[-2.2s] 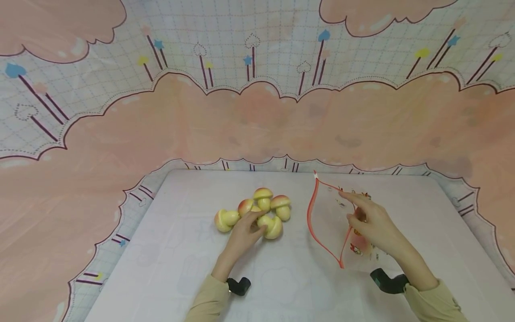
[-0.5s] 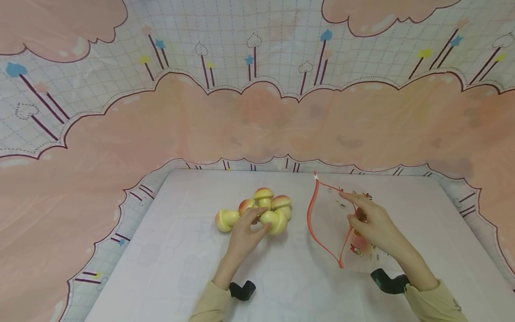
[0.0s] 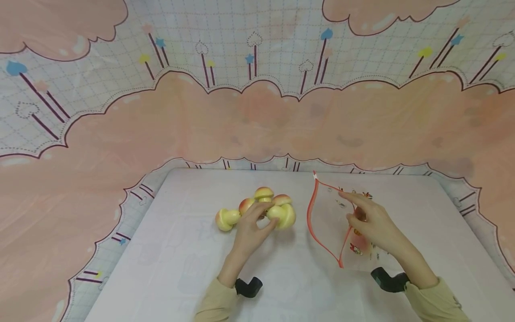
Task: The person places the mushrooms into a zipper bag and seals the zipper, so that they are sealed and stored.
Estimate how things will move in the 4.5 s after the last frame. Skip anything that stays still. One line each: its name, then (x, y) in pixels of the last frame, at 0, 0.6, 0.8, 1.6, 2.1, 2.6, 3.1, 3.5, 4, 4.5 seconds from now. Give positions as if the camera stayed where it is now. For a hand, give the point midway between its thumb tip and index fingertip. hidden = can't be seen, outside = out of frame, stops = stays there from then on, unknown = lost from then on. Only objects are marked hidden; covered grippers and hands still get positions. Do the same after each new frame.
yellow toy mushroom with reddish cap: (282, 216) (294, 215) (298, 214) (314, 217) (321, 218) (328, 220) (335, 223) (337, 223) (349, 234) (349, 234)
left hand: (271, 212) (284, 209) (288, 209) (304, 212) (310, 213) (318, 215) (326, 218) stops

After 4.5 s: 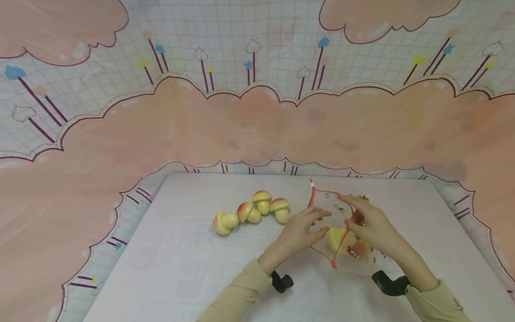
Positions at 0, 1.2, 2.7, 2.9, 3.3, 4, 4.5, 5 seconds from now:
left hand: (324, 222) (299, 220) (244, 217) (240, 215) (229, 212) (219, 213) (221, 219) (221, 222)
right hand: (336, 209) (339, 204) (345, 202) stops

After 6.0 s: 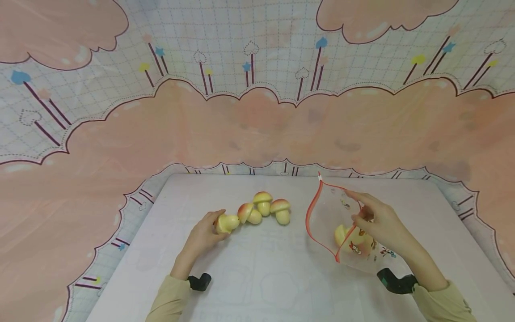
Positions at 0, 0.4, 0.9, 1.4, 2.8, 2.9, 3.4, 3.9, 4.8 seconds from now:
yellow toy mushroom with reddish cap: (227, 224) (227, 224) (227, 223) (231, 221) (253, 213) (256, 212) (274, 209) (288, 209) (318, 213)
left hand: (222, 222) (222, 222) (222, 222) (225, 221) (248, 213) (250, 213) (267, 210) (282, 209) (311, 212)

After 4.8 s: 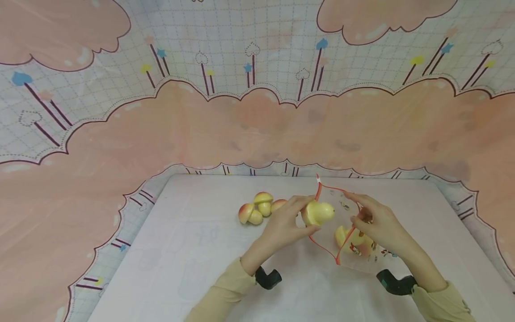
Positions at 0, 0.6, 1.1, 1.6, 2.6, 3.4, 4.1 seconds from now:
yellow toy mushroom with reddish cap: (319, 213) (326, 214) (335, 214) (339, 220) (335, 234) stops
left hand: (312, 212) (319, 213) (326, 212) (332, 216) (323, 229) (322, 241) (325, 239)

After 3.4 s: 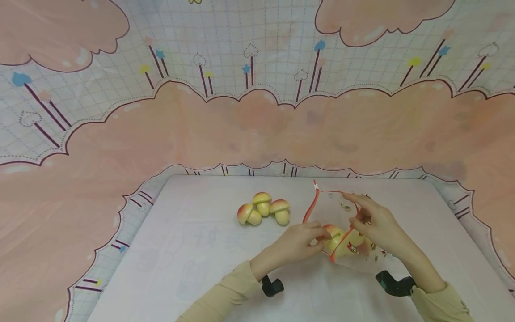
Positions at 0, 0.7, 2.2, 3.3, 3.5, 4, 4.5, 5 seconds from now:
left hand: (321, 241) (323, 239) (304, 227) (274, 214) (268, 211) (256, 206) (244, 201) (240, 205)

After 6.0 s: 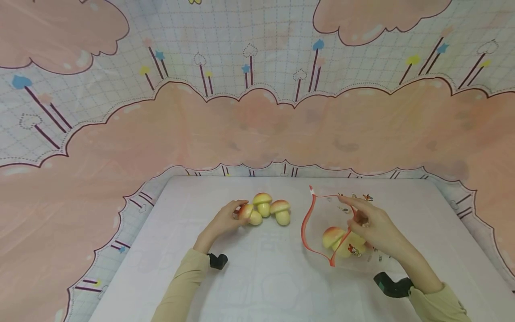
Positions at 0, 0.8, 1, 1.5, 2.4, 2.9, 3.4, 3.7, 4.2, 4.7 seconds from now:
yellow toy mushroom with reddish cap: (250, 215) (250, 215) (250, 215) (251, 215) (260, 214) (264, 215) (272, 215) (280, 217) (299, 218) (315, 219)
left hand: (244, 210) (244, 212) (243, 211) (243, 212) (253, 212) (259, 214) (266, 214) (276, 216) (294, 217) (310, 219)

